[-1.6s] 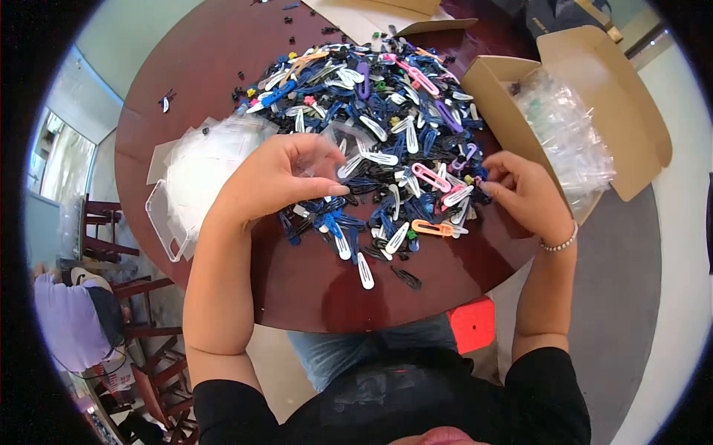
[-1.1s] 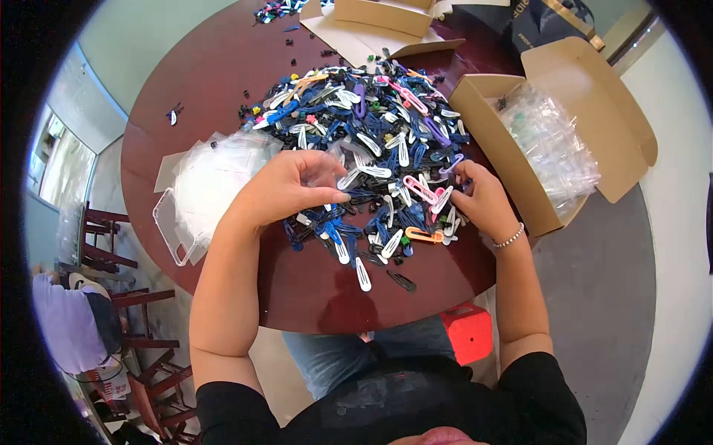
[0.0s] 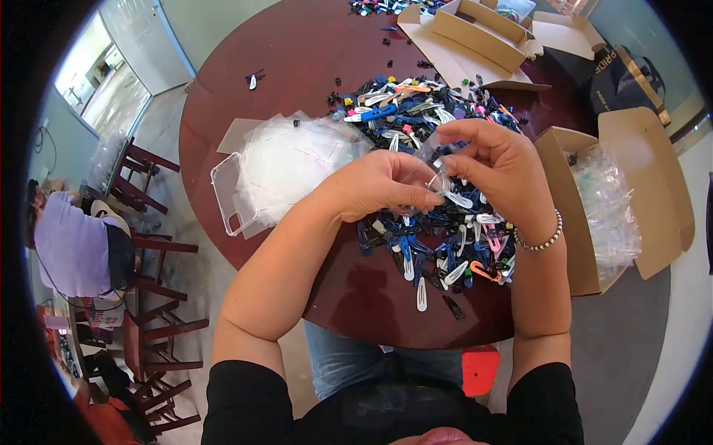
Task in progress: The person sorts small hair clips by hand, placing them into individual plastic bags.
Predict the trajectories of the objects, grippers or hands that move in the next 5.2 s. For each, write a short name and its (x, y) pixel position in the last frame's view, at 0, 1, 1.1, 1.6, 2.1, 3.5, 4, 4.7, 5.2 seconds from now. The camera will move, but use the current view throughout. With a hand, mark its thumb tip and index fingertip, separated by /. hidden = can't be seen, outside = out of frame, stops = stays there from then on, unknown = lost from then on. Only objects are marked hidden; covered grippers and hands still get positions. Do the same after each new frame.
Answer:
small clear plastic bag: (437, 165) (408, 149) (408, 150) (413, 156) (418, 154) (438, 183) (517, 145) (594, 149) hidden
white snap hair clip: (458, 199) (456, 199) (459, 193) (454, 200) (453, 198) (439, 203) (488, 169) hidden hidden
left hand: (433, 202)/(438, 188) (417, 133)/(433, 154) (416, 138)/(431, 155) (422, 147)/(432, 160) (427, 152)/(434, 165) (439, 203)/(468, 179) (444, 199)/(456, 182) (440, 208)/(452, 192) (432, 161)/(435, 163)
right hand: (449, 159)/(442, 134) (467, 206)/(470, 202) (469, 201)/(472, 198) (460, 206)/(467, 202) (459, 206)/(461, 197) (464, 202)/(473, 166) (553, 160)/(551, 160) (612, 140)/(609, 142) (581, 134)/(585, 125)

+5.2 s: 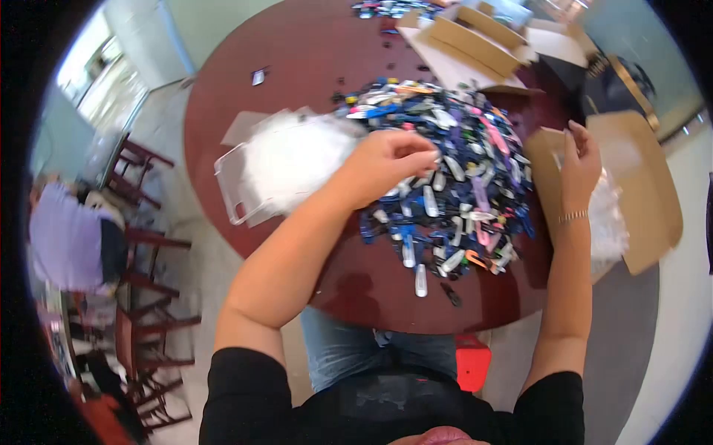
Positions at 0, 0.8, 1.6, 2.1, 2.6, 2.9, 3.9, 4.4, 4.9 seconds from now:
small clear plastic bag: hidden hidden (379, 152) (432, 147) (420, 126) (426, 146) (442, 166) (440, 166) (421, 168)
left hand: (434, 154)/(436, 157) (350, 79)/(360, 95) (361, 79)/(380, 98) (426, 166)/(424, 173) (416, 131)/(421, 136) (425, 151)/(426, 159) (431, 178)/(423, 174) (426, 173)/(418, 171) (420, 174)/(424, 167)
right hand: (569, 134)/(573, 126) (337, 176)/(335, 167) (414, 144)/(416, 141) (462, 142)/(458, 139) (435, 163)/(435, 155) (458, 157)/(475, 127) (467, 172)/(464, 164) (452, 177)/(452, 168) (439, 183)/(431, 168)

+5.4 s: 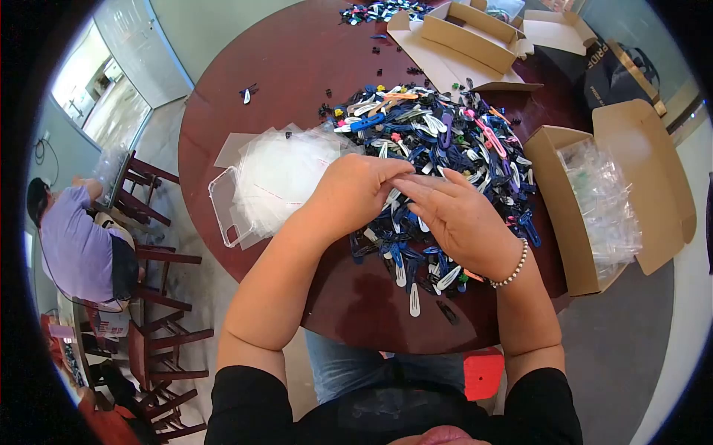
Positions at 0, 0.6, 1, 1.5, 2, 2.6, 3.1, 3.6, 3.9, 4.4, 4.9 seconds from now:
small clear plastic bag: (396, 181) (406, 193) (420, 183) (405, 156) (396, 143) (397, 149) (395, 155) (387, 149) (377, 134) (398, 123) (391, 130)
orange hair clip: (472, 275) (472, 275) (472, 275) (472, 275) (472, 275) (472, 275) (472, 275) (466, 164) hidden hidden hidden
pink hair clip: hidden hidden hidden hidden hidden (498, 236) (498, 236) (463, 205) (439, 222) stops
light pink hair clip: hidden hidden hidden hidden hidden hidden (486, 203) (466, 176) (463, 172) (457, 163) (457, 163)
left hand: (390, 184)/(407, 171) (402, 215)/(427, 177) (402, 198)/(396, 176) (400, 179)/(392, 154) (391, 164)/(381, 146) (392, 168)/(385, 152) (395, 172)/(388, 158) (393, 164)/(384, 154) (385, 151)/(378, 143) (411, 145)/(406, 139) (403, 150)/(399, 144)
right hand: (417, 211)/(397, 183) (406, 237)/(393, 216) (460, 208)/(455, 180) (423, 298)/(409, 262) (436, 164)/(433, 146) (517, 180)/(517, 172) (491, 264)/(519, 218) (462, 205)/(495, 172) (449, 182)/(467, 135) (501, 188)/(516, 161) (508, 208)/(518, 191)

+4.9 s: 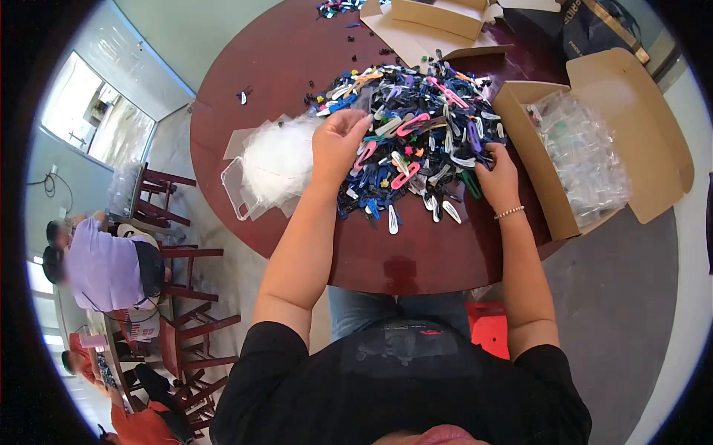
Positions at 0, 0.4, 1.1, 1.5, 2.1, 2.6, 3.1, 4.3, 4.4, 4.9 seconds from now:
small clear plastic bag: (356, 107) (374, 113) (380, 120) (384, 119) (380, 116) (383, 118) (396, 134) (390, 132) (394, 132) (400, 135)
dark snap hair clip: hidden hidden hidden hidden hidden (453, 167) (429, 126) (380, 134) (377, 134) (361, 134)
dark snap hair clip: hidden hidden hidden hidden hidden hidden hidden (427, 189) (430, 176) (431, 127)
left hand: (368, 121)/(365, 117) (381, 128)/(375, 121) (384, 132)/(376, 123) (384, 132)/(378, 123) (382, 130)/(375, 118) (384, 130)/(377, 120) (388, 143)/(384, 119) (390, 138)/(382, 113) (390, 141)/(384, 114) (396, 145)/(389, 115)
right hand: (479, 160)/(488, 145) (438, 121)/(430, 120) (448, 117)/(431, 112) (454, 132)/(446, 120) (462, 179)/(458, 163) (456, 173)/(452, 161) (441, 141)/(443, 123) (441, 188)/(439, 177) (435, 177)/(436, 169) (443, 132)/(444, 123)

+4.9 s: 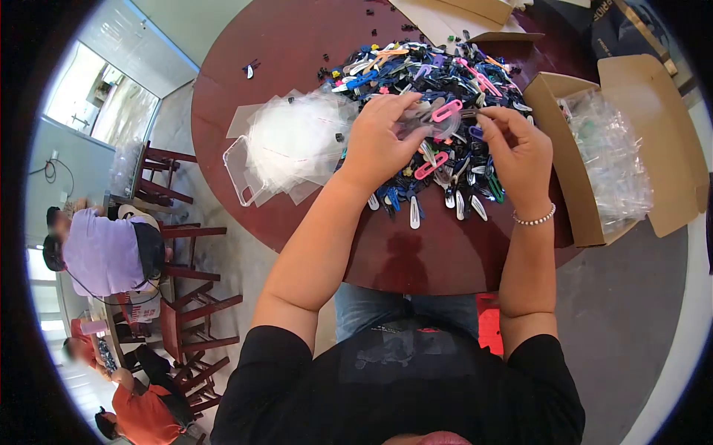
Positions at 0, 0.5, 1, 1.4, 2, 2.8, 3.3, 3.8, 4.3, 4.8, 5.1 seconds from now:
small clear plastic bag: (430, 120) (363, 86) (364, 88) (368, 95) (372, 93) (331, 83) (329, 83) (393, 91) (414, 112) (414, 126) (416, 113)
green hair clip: (495, 187) (495, 187) (495, 187) (495, 187) (495, 187) (495, 185) (497, 171) (449, 88) (445, 112) (415, 130) (406, 118)
dark snap hair clip: (385, 116) (366, 115) (367, 120) (372, 126) (374, 127) (347, 116) (342, 115) hidden hidden hidden hidden
dark snap hair clip: (469, 115) (366, 115) (367, 120) (372, 126) (374, 127) (347, 116) (342, 115) hidden hidden hidden hidden
left hand: (424, 131)/(419, 96) (361, 79)/(378, 74) (355, 77)/(395, 79) (366, 83)/(395, 84) (370, 88)/(397, 87) (335, 76)/(359, 72) (336, 75)/(355, 73) (401, 111)/(388, 84) (413, 135)/(408, 92) (421, 141)/(419, 96) (416, 128)/(410, 91)
right hand: (482, 122)/(483, 112) (482, 143)/(484, 132) (488, 155)/(495, 140) (493, 145)/(498, 131) (475, 144)/(477, 130) (493, 187)/(495, 171) (494, 179)/(497, 169) (468, 102)/(471, 76) (456, 122)/(456, 102) (433, 137)/(432, 116) (463, 107)/(459, 97)

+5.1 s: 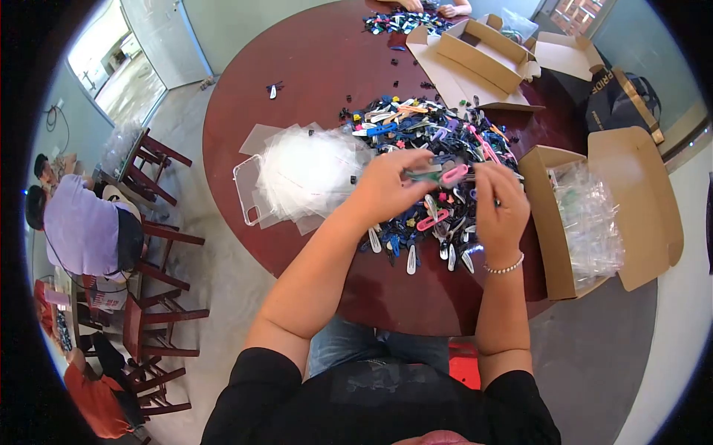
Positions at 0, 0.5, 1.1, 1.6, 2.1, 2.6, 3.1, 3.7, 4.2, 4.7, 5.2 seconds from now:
small clear plastic bag: (432, 172) (387, 133) (384, 131) (394, 132) (399, 138) (395, 137) (397, 135) (399, 136) (400, 139) (425, 157) (421, 162)
green hair clip: (423, 176) (382, 141) (380, 137) (387, 142) (392, 146) (387, 146) (389, 146) (391, 147) (392, 147) (410, 163) (411, 167)
left hand: (430, 185)/(431, 152) (400, 144)/(396, 137) (396, 144)/(392, 136) (402, 149)/(402, 141) (407, 155)/(404, 146) (401, 150)/(398, 142) (405, 151)/(401, 143) (408, 152)/(404, 144) (403, 152)/(396, 139) (409, 170)/(407, 141) (420, 174)/(414, 144)
right hand: (477, 176)/(475, 167) (443, 202)/(444, 174) (488, 183)/(495, 185) (510, 178)/(514, 182) (473, 175)/(482, 155) (444, 204)/(433, 184) (472, 179)/(471, 169) (477, 181)/(478, 171) (422, 172)/(411, 161) (468, 150)/(467, 139) (429, 167)/(435, 146)

